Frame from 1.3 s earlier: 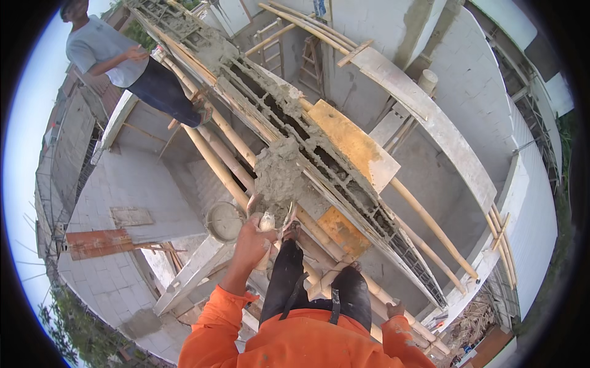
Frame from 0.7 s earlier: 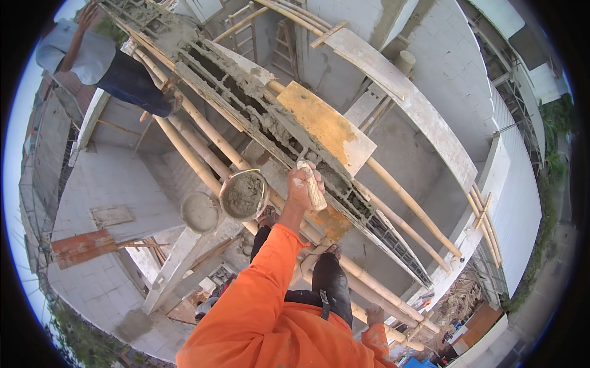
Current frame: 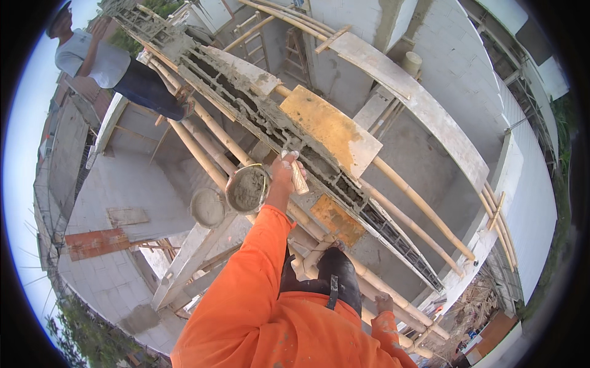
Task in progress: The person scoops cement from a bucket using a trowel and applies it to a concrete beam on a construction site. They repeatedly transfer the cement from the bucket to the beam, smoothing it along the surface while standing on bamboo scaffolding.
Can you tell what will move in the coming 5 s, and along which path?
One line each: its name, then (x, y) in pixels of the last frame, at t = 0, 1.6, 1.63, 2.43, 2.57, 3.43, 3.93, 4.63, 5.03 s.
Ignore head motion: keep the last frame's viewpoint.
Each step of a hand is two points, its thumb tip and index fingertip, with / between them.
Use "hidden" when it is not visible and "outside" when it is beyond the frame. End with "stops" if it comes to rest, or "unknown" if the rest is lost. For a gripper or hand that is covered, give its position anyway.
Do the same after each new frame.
wooden-handled metal trowel: (289, 155) (306, 204) (308, 198) (338, 216) (303, 234) (238, 207) (253, 198) (244, 204) (235, 211)
left hand: (296, 154)/(294, 157) (319, 224)/(311, 218) (321, 223)/(313, 216) (332, 236)/(325, 229) (303, 255)/(294, 248) (237, 210)/(235, 210) (258, 203)/(256, 204) (244, 220)/(240, 213) (226, 235)/(224, 224)
right hand: (377, 298)/(380, 294) (409, 307)/(412, 302) (409, 307)/(412, 302) (384, 263)/(390, 251) (372, 244)/(380, 227) (385, 241)/(389, 230) (390, 243)/(396, 238) (380, 241)/(386, 228) (366, 238)/(374, 224)

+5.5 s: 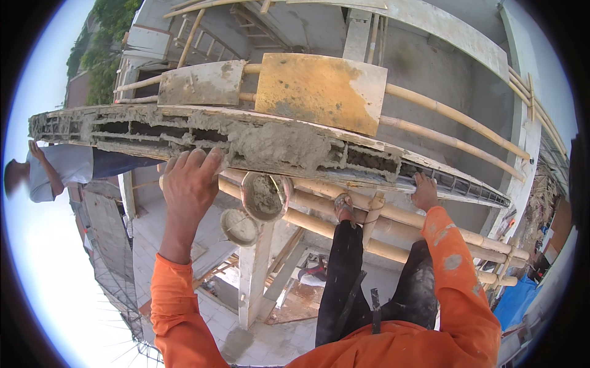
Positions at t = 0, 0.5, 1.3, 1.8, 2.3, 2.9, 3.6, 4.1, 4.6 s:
wooden-handled metal trowel: (226, 150) (254, 155) (261, 202) (280, 189) (288, 300) (349, 292) (370, 309) (370, 309) (375, 312)
left hand: (213, 172)/(219, 154) (228, 181)/(232, 173) (244, 244)/(241, 241) (278, 222)/(265, 221) (300, 323)/(291, 322) (354, 317)/(346, 317) (376, 327)/(368, 326) (380, 326)/(371, 326) (385, 326)/(378, 328)
right hand: (415, 195)/(416, 177) (411, 195)/(410, 177) (405, 187)/(403, 176) (406, 188)/(404, 176) (406, 190)/(404, 172) (406, 182)/(406, 167) (410, 175)/(408, 155) (410, 176)/(409, 158) (408, 172)/(406, 152)

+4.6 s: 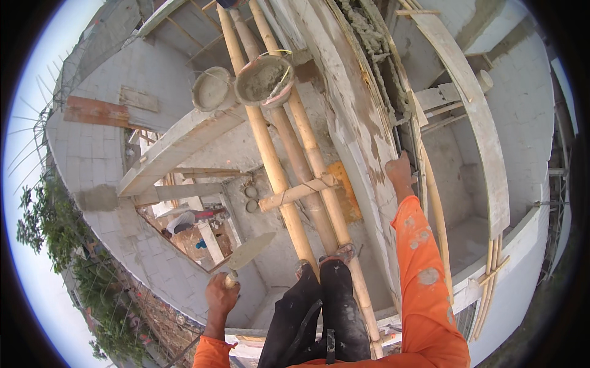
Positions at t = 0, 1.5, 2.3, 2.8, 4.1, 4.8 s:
wooden-handled metal trowel: (242, 259) (244, 272) (240, 283) (257, 283) (251, 273) (269, 304)
left hand: (236, 285)/(229, 279) (240, 298)/(234, 293) (237, 307)/(231, 302) (254, 306)/(247, 301) (252, 300)/(244, 297) (269, 326)/(262, 323)
right hand: (391, 164)/(402, 153) (399, 155)/(407, 149) (399, 158)/(409, 148) (400, 154)/(406, 146) (402, 159)/(411, 149) (405, 158)/(410, 148)

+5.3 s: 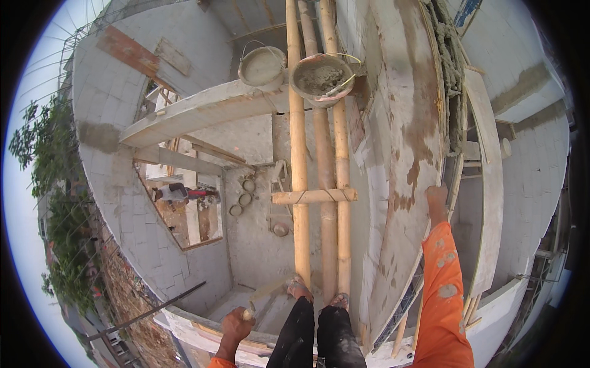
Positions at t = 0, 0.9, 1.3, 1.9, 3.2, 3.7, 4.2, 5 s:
wooden-handled metal trowel: (261, 294) (267, 271) (266, 294) (271, 301) (305, 298) (297, 315) (283, 311) (284, 292)
left hand: (253, 320)/(245, 315) (260, 302)/(251, 296) (259, 320)/(251, 314) (258, 327)/(252, 319) (295, 323)/(288, 316) (286, 343)/(277, 336) (275, 337)/(267, 328) (278, 316)/(271, 310)
right hand: (428, 192)/(433, 182) (426, 194)/(431, 188) (427, 198)/(431, 190) (437, 189)/(437, 190) (433, 195)/(433, 197) (427, 195)/(430, 188) (424, 193)/(425, 189) (432, 185)/(433, 186)

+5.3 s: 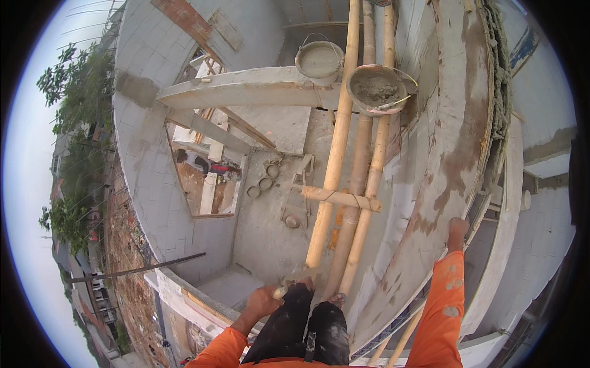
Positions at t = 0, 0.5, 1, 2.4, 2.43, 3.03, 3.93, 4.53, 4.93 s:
wooden-handled metal trowel: (294, 279) (294, 279) (293, 294) (306, 233) (307, 230) (328, 203) (344, 100) (500, 44) (493, 90)
left hand: (283, 300)/(277, 292) (280, 303)/(277, 295) (273, 317)/(269, 307) (288, 258)/(281, 249) (289, 256)/(282, 247) (304, 223)/(296, 212) (325, 114)/(325, 103) (475, 25)/(486, 27) (473, 60)/(481, 65)
right hand: (453, 223)/(456, 222) (455, 223)/(459, 222) (458, 226)/(459, 225) (444, 237)/(454, 232) (443, 238)/(454, 235) (428, 243)/(442, 241) (425, 248)/(441, 247) (424, 241)/(440, 241) (431, 234)/(445, 232)

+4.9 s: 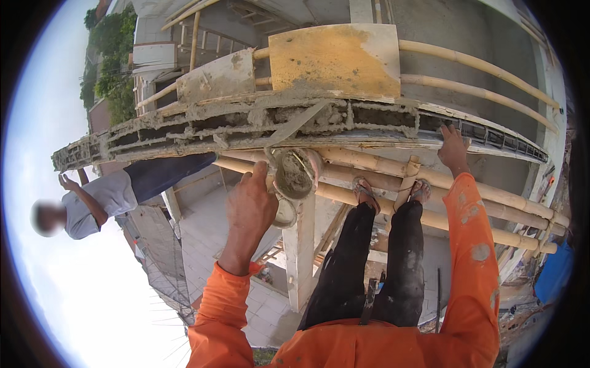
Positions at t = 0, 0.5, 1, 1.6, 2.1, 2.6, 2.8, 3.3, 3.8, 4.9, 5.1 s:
wooden-handled metal trowel: (282, 135) (281, 127) (281, 119) (214, 151) (186, 162) (169, 160) (163, 160) (164, 153) (197, 135) (164, 151) (139, 156)
left hand: (264, 193)/(262, 172) (262, 149)/(263, 143) (252, 155)/(252, 152) (203, 193)/(203, 188) (174, 179)/(176, 176) (160, 180)/(162, 179) (153, 183)/(154, 177) (160, 178)/(160, 173) (196, 158)/(195, 149) (163, 178)/(161, 177) (147, 191)/(145, 185)
right hand: (445, 151)/(443, 128) (440, 147)/(437, 129) (442, 147)/(438, 131) (443, 150)/(439, 128) (444, 215)/(456, 196) (430, 253)/(438, 245) (428, 254)/(435, 248) (431, 255)/(437, 250) (429, 257)/(436, 250) (419, 273)/(418, 266) (418, 283)/(414, 279)

